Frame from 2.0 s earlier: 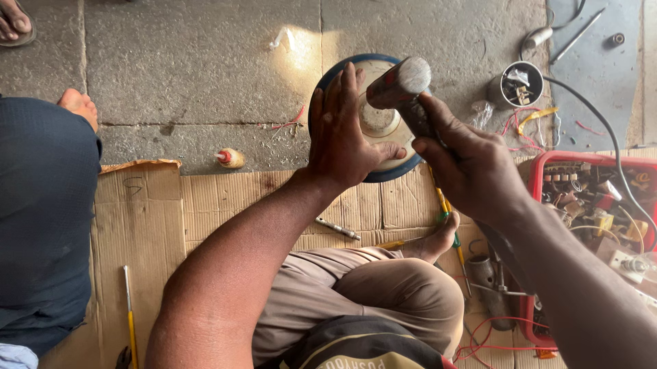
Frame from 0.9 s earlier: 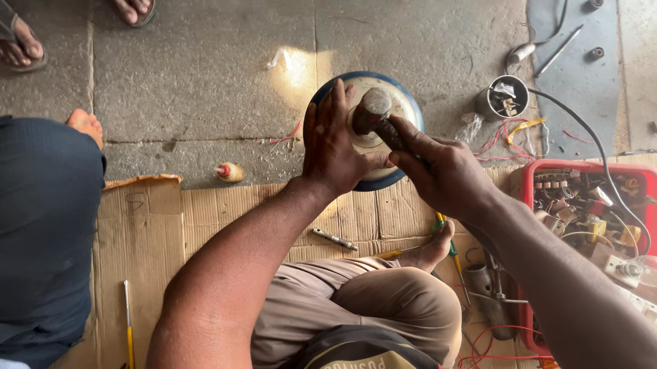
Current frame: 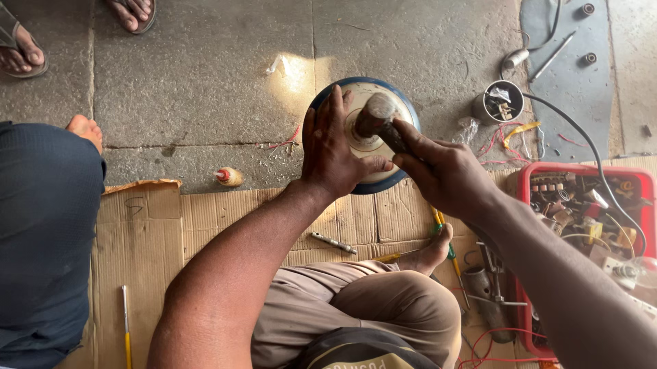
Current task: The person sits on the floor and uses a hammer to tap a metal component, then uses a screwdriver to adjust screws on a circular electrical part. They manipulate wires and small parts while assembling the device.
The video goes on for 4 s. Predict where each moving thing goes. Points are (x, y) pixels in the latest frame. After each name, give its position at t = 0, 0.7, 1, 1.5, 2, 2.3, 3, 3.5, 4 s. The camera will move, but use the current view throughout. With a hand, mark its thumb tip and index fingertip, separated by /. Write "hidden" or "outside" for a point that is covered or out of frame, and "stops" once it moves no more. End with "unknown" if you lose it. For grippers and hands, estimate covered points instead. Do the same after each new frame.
metal hammer: (398, 142) (405, 135) (399, 140) (402, 138) (409, 132) (403, 142) (408, 133) (407, 131) (400, 138)
right hand: (399, 162)/(397, 121) (405, 160)/(407, 118) (403, 158)/(400, 119) (407, 160)/(405, 119) (412, 158)/(412, 116) (404, 160)/(403, 120) (408, 158)/(409, 112) (408, 156)/(409, 112) (404, 160)/(402, 119)

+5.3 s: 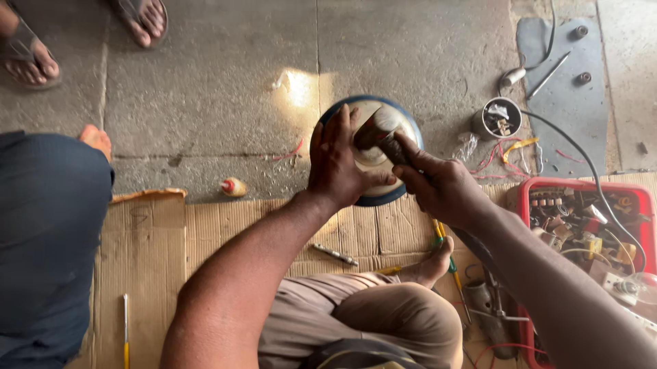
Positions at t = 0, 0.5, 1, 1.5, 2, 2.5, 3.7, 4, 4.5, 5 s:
metal hammer: (398, 154) (409, 151) (407, 156) (419, 145) (412, 145) (492, 224) (524, 259) stops
round cream and blue fan motor: (369, 150) (369, 150) (369, 150) (369, 150) (369, 150) (369, 155) (358, 157) (350, 161) (337, 164) (357, 203)
left hand: (394, 182)/(344, 105) (394, 181)/(344, 104) (392, 180)/(343, 104) (395, 181)/(343, 104) (394, 180)/(344, 103) (387, 184)/(336, 102) (312, 152)/(300, 134) (294, 156)/(286, 136) (269, 154)/(270, 154) (261, 198)/(265, 185)
right hand: (399, 174)/(395, 134) (406, 170)/(409, 127) (407, 174)/(407, 132) (412, 165)/(415, 121) (410, 170)/(410, 127) (484, 223)/(497, 187) (436, 202)/(435, 191) (384, 196)/(371, 177) (371, 206)/(356, 183) (430, 212)/(395, 197)

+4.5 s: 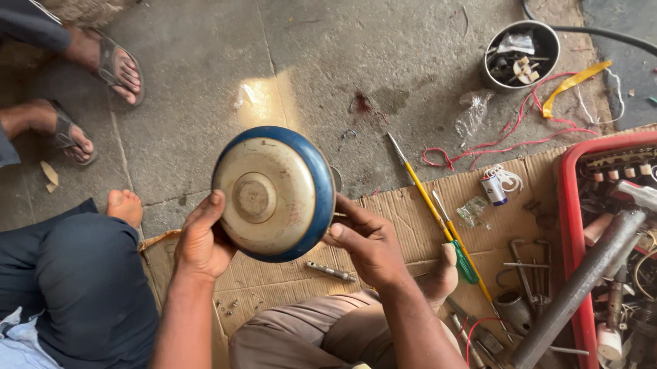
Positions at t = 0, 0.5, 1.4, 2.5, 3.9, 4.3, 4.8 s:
round cream and blue fan motor: (273, 194) (277, 240) (319, 314) (332, 278) (335, 251) (335, 256) (337, 261)
left hand: (215, 194)/(233, 184) (193, 255)/(206, 235) (278, 297)/(311, 283) (328, 277)/(322, 256) (310, 252)/(305, 237) (293, 246)/(295, 241) (296, 252)/(299, 246)
right hand: (336, 228)/(329, 195) (392, 237)/(352, 217) (381, 218)/(350, 261) (340, 261)/(340, 226) (366, 238)/(372, 234) stops

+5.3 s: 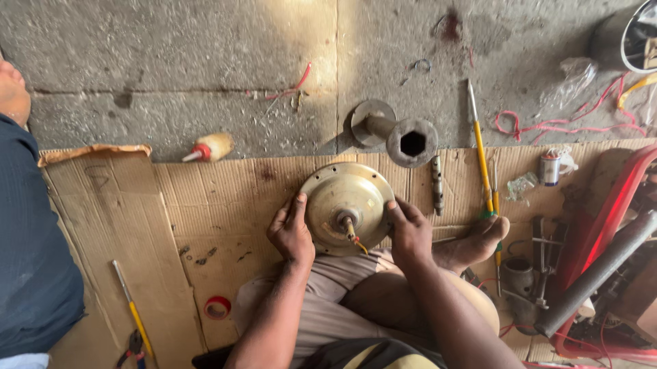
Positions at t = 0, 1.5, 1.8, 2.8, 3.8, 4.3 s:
short yellow-handled screwdriver: hidden hidden (442, 195) (407, 224) (387, 197) hidden
left hand: (298, 190)/(294, 184) (370, 196)/(300, 172) (379, 212)/(327, 158) (381, 204)/(321, 149) (383, 207)/(305, 159) (375, 209)/(294, 162)
right hand: (391, 194)/(387, 187) (418, 237)/(410, 223) (434, 211)/(438, 180) (392, 214)/(395, 217) (379, 199)/(391, 210) (368, 196)/(371, 203)

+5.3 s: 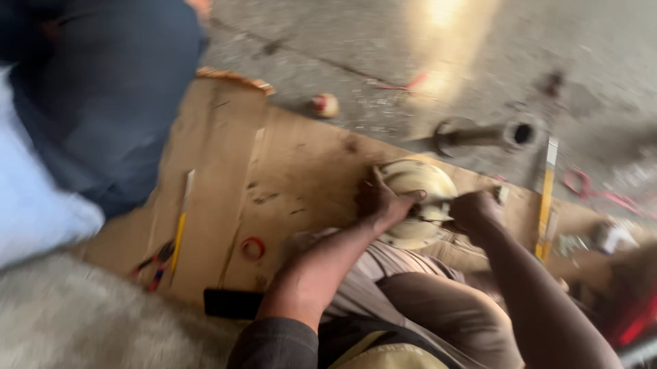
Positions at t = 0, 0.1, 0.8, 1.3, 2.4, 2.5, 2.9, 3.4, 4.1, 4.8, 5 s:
short yellow-handled screwdriver: hidden hidden hidden (441, 299) (492, 226) (488, 221) (474, 200) (473, 199) hidden hidden hidden
left hand: (432, 192)/(372, 155) (401, 193)/(365, 171) (281, 185)/(278, 180) (372, 242)/(375, 245) (380, 220)/(382, 220) (351, 202)/(350, 197) (372, 197)/(375, 193) (371, 200)/(370, 189) stops
right hand: (442, 230)/(465, 220) (445, 222)/(464, 216) (469, 196)/(469, 183) (444, 273)/(455, 278) (455, 220)/(457, 212) (458, 207)/(460, 200) (448, 194)/(447, 188) (450, 186)/(467, 192) (450, 184)/(462, 203) (449, 188)/(453, 193) (450, 187)/(456, 192)

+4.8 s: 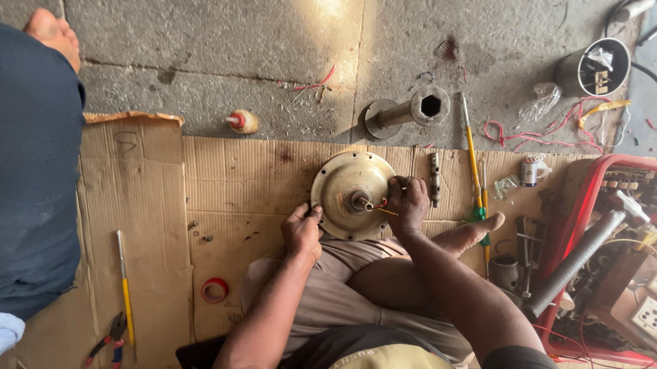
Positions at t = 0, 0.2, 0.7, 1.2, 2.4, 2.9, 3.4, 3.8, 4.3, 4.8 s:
short yellow-handled screwdriver: hidden hidden (403, 245) (415, 230) (408, 266) (425, 236) (420, 184) (409, 186) (407, 188) (405, 190)
small dark screw: hidden hidden hidden (211, 238) (387, 218) (415, 192) (395, 180) (392, 180) (395, 180) hidden
left hand: (321, 197)/(318, 190) (321, 197)/(318, 190) (298, 204)/(283, 190) (202, 229)/(202, 231) (342, 225)/(340, 218) (371, 211)/(341, 171) (364, 215)/(346, 171) stops
right hand: (389, 164)/(394, 168) (389, 163)/(396, 166) (383, 196)/(381, 201) (406, 179)/(401, 183) (394, 223)/(386, 217) (417, 190)/(416, 183) (395, 174)/(392, 167) (391, 171)/(388, 164) (398, 174)/(398, 164) (391, 168)/(393, 166)

